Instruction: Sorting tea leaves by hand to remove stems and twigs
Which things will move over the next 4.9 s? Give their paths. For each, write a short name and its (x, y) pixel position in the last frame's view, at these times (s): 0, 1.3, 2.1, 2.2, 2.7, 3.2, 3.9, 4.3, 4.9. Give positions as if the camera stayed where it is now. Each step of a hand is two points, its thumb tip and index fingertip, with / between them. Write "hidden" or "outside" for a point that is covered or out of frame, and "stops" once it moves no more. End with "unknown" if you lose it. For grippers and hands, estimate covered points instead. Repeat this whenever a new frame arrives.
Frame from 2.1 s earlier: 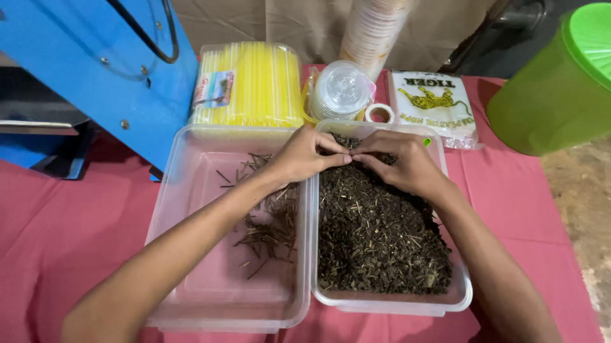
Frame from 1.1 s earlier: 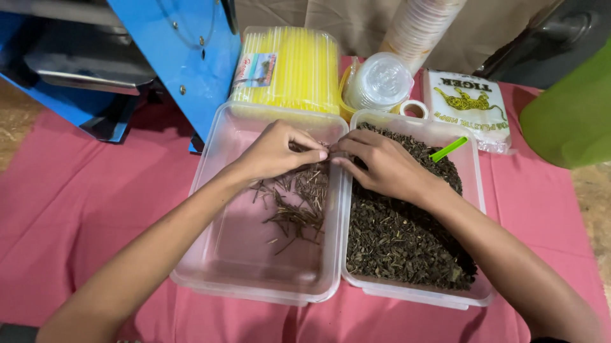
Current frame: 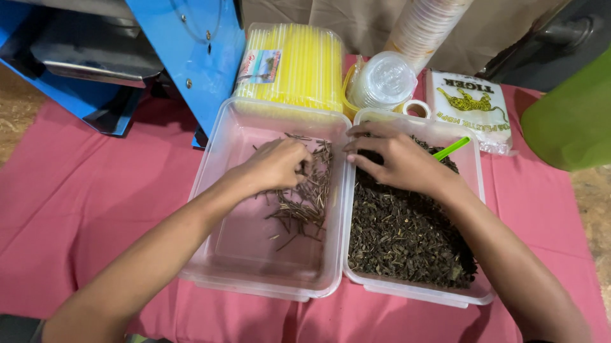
green plastic spoon: (445, 152) (444, 137) (449, 144) (443, 142) (433, 135) (431, 132) (426, 143) (426, 184) (403, 219)
left hand: (303, 183)/(307, 170) (401, 160)/(418, 159) (378, 165)/(405, 168) (375, 147)/(392, 144) (368, 149)/(381, 134) (375, 142)/(400, 127) (406, 135)/(373, 160) (404, 139)/(370, 160) (399, 141)/(408, 152)
right hand: (349, 160)/(346, 154) (436, 148)/(436, 153) (463, 121)/(474, 138) (456, 127)/(461, 131) (437, 125)/(436, 132) (431, 129)/(424, 130) (452, 155)/(448, 146) (463, 187)/(445, 178) (425, 211)/(419, 213)

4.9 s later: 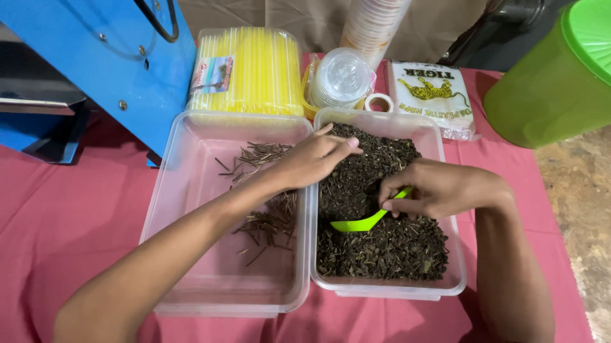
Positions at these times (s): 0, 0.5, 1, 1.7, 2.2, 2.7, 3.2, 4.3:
green plastic spoon: (372, 219) (366, 191) (390, 153) (377, 205) (379, 164) (389, 202) (344, 215) (412, 121)
left hand: (354, 144)/(368, 152) (350, 136)/(361, 130) (350, 147)/(353, 138) (348, 155)/(353, 138) (352, 149)/(353, 139) (346, 147)/(351, 139) (345, 147)/(349, 141) (350, 158)/(354, 130)
right hand: (385, 213)/(381, 216) (384, 191)/(371, 188) (406, 156)/(412, 168) (389, 204)/(383, 194) (390, 169)/(387, 163) (403, 198)/(395, 196) (352, 213)/(347, 209) (419, 131)/(417, 115)

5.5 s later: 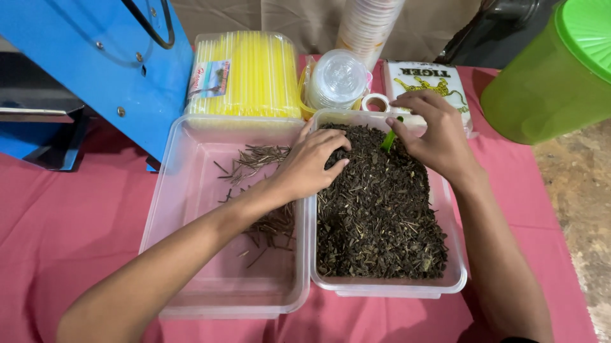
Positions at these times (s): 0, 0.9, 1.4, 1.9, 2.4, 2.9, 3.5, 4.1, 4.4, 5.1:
green plastic spoon: (390, 139) (400, 113) stops
left hand: (345, 162)/(349, 151) (345, 155)/(348, 154) (346, 151)/(351, 147) (348, 154)/(351, 149) (348, 155)/(351, 152) (346, 154)/(350, 149) (347, 155)/(351, 152) (345, 154)/(350, 151) (344, 149)/(348, 149) (344, 131)/(349, 126)
right hand: (390, 124)/(391, 104) (359, 155)/(353, 151) (369, 150)/(364, 145) (365, 150)/(358, 146) (364, 154)/(357, 148) (367, 150)/(363, 145) (364, 161)/(357, 155) (369, 149)/(356, 138) (374, 153)/(366, 145) (364, 137)/(359, 130)

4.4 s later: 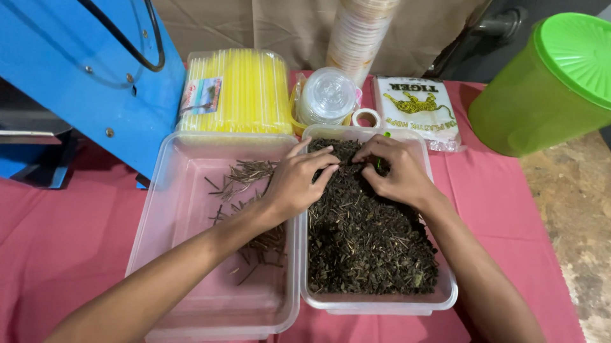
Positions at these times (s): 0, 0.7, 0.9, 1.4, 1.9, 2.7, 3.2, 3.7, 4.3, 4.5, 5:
left hand: (332, 165)/(337, 165) (332, 148)/(338, 142) (334, 142)/(339, 138) (331, 147)/(339, 143) (330, 155)/(336, 150) (332, 157)/(338, 152) (338, 162)/(345, 157) (339, 170)/(343, 167) stops
right hand: (363, 168)/(355, 161) (352, 153)/(347, 147) (352, 159)/(347, 155) (340, 219)/(338, 194) (352, 163)/(351, 158) (351, 168)/(350, 161) (350, 170)/(348, 165) (352, 173)/(348, 168) (351, 168)/(348, 160) (352, 169)/(345, 162) (350, 170)/(347, 165)

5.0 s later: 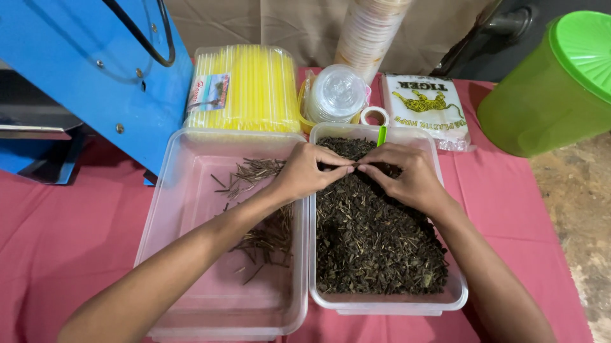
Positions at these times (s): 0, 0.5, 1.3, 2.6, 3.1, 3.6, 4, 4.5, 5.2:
right hand: (361, 169)/(358, 164) (375, 163)/(361, 159) (366, 160)/(359, 152) (362, 176)/(356, 173) (358, 182)/(359, 179) (346, 209)/(346, 189) (336, 215)/(332, 202) (358, 177)/(354, 171) (360, 171)/(359, 166)

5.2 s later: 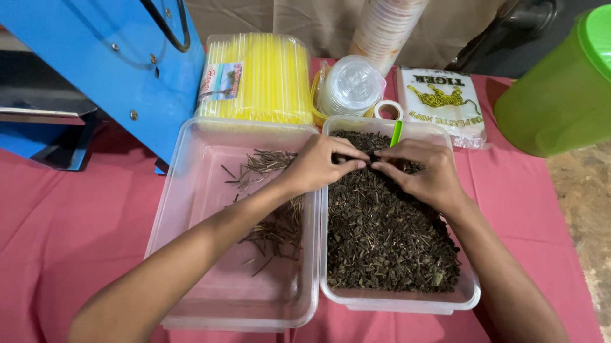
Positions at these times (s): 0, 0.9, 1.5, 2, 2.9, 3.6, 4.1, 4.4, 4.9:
green plastic spoon: (395, 136) (395, 136) (395, 136) (395, 136) (402, 132) (424, 143) (404, 143) (407, 140) (420, 138)
left hand: (362, 162)/(369, 157) (364, 160)/(370, 155) (292, 161)/(299, 153) (296, 173)/(303, 169) (374, 173)/(378, 167) (366, 165)/(385, 144) (363, 168)/(380, 157) (358, 157)/(376, 136) (357, 149)/(374, 136)
right hand: (375, 166)/(374, 160) (373, 163)/(370, 156) (297, 166)/(291, 160) (311, 166)/(300, 161) (395, 129)/(399, 108) (424, 129)/(425, 119) (402, 152)/(404, 150) (405, 146)/(403, 148) (418, 128)/(415, 130)

